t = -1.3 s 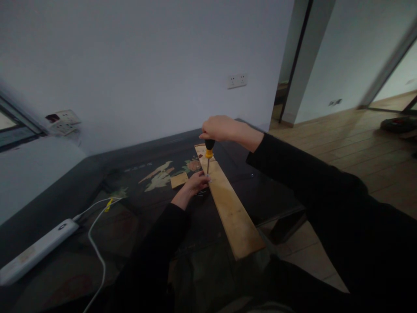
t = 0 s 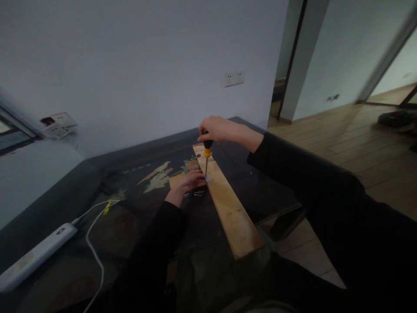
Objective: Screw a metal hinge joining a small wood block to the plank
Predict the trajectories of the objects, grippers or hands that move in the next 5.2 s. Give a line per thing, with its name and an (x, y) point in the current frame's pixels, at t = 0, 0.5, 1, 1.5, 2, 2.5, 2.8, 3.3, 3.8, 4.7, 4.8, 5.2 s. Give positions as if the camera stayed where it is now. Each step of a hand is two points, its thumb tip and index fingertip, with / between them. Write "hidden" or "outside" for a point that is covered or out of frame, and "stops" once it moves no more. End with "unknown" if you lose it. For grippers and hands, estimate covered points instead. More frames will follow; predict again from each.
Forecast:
black and yellow screwdriver: (208, 152) (211, 143) (236, 143) (237, 150) (227, 158) (223, 162) (224, 163) stops
right hand: (199, 140)/(203, 139) (205, 128)/(208, 128) (242, 134)/(245, 136) (243, 153)/(242, 150) (228, 164)/(225, 162) (226, 169)/(223, 166) (226, 170)/(224, 167) (224, 168)/(225, 164) (224, 166)/(226, 164) (224, 164)/(227, 163) (223, 164)/(225, 162) (210, 180)/(207, 178)

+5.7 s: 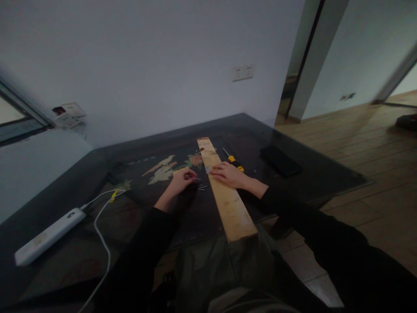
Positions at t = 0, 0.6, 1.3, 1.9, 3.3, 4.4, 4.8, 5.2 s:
black and yellow screwdriver: (232, 159) (232, 159) (232, 159) (232, 159) (232, 159) (232, 159) (232, 156) (230, 147)
small metal screw: (197, 180) (197, 178) (198, 180) (201, 176) (208, 171) stops
left hand: (196, 180)/(195, 178) (196, 179)/(196, 176) (197, 182)/(198, 181) (201, 177)/(203, 175) (209, 169)/(208, 169) stops
right hand: (214, 177)/(210, 173) (213, 179)/(209, 173) (213, 179)/(209, 173) (213, 179)/(209, 172) (213, 180)/(210, 172) (231, 169)/(231, 159) (234, 164)/(232, 155) (238, 148)/(241, 140)

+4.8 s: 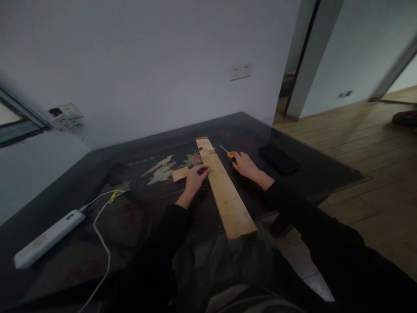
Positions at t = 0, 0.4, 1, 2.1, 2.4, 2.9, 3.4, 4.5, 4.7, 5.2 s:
black and yellow screwdriver: (231, 155) (229, 146) (235, 150) (218, 146) (207, 146) stops
right hand: (233, 162)/(231, 154) (237, 147)/(240, 139) (244, 140)/(249, 136) (223, 137)/(225, 126) (210, 138)/(202, 129) (193, 127)/(201, 125) (201, 133)/(201, 129) (202, 135)/(198, 131) (198, 129)/(201, 126) (202, 133)/(199, 128)

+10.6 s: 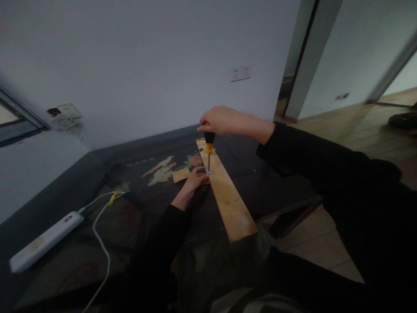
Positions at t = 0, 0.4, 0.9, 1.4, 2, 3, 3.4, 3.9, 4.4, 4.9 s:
right hand: (200, 132)/(203, 129) (206, 140)/(201, 137) (201, 139)/(203, 133) (196, 132)/(203, 126) (198, 130)/(204, 127) (200, 135)/(202, 129) (200, 130)/(207, 127) (206, 134)/(203, 133) (202, 138)/(206, 132) (204, 130)/(210, 130)

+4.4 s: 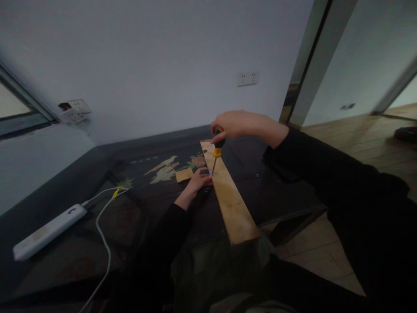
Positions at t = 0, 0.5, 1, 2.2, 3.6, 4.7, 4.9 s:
right hand: (210, 140)/(214, 134) (213, 132)/(218, 133) (219, 139)/(215, 136) (221, 141)/(222, 139) (208, 142)/(210, 136) (210, 138)/(209, 136) (203, 135)/(214, 133)

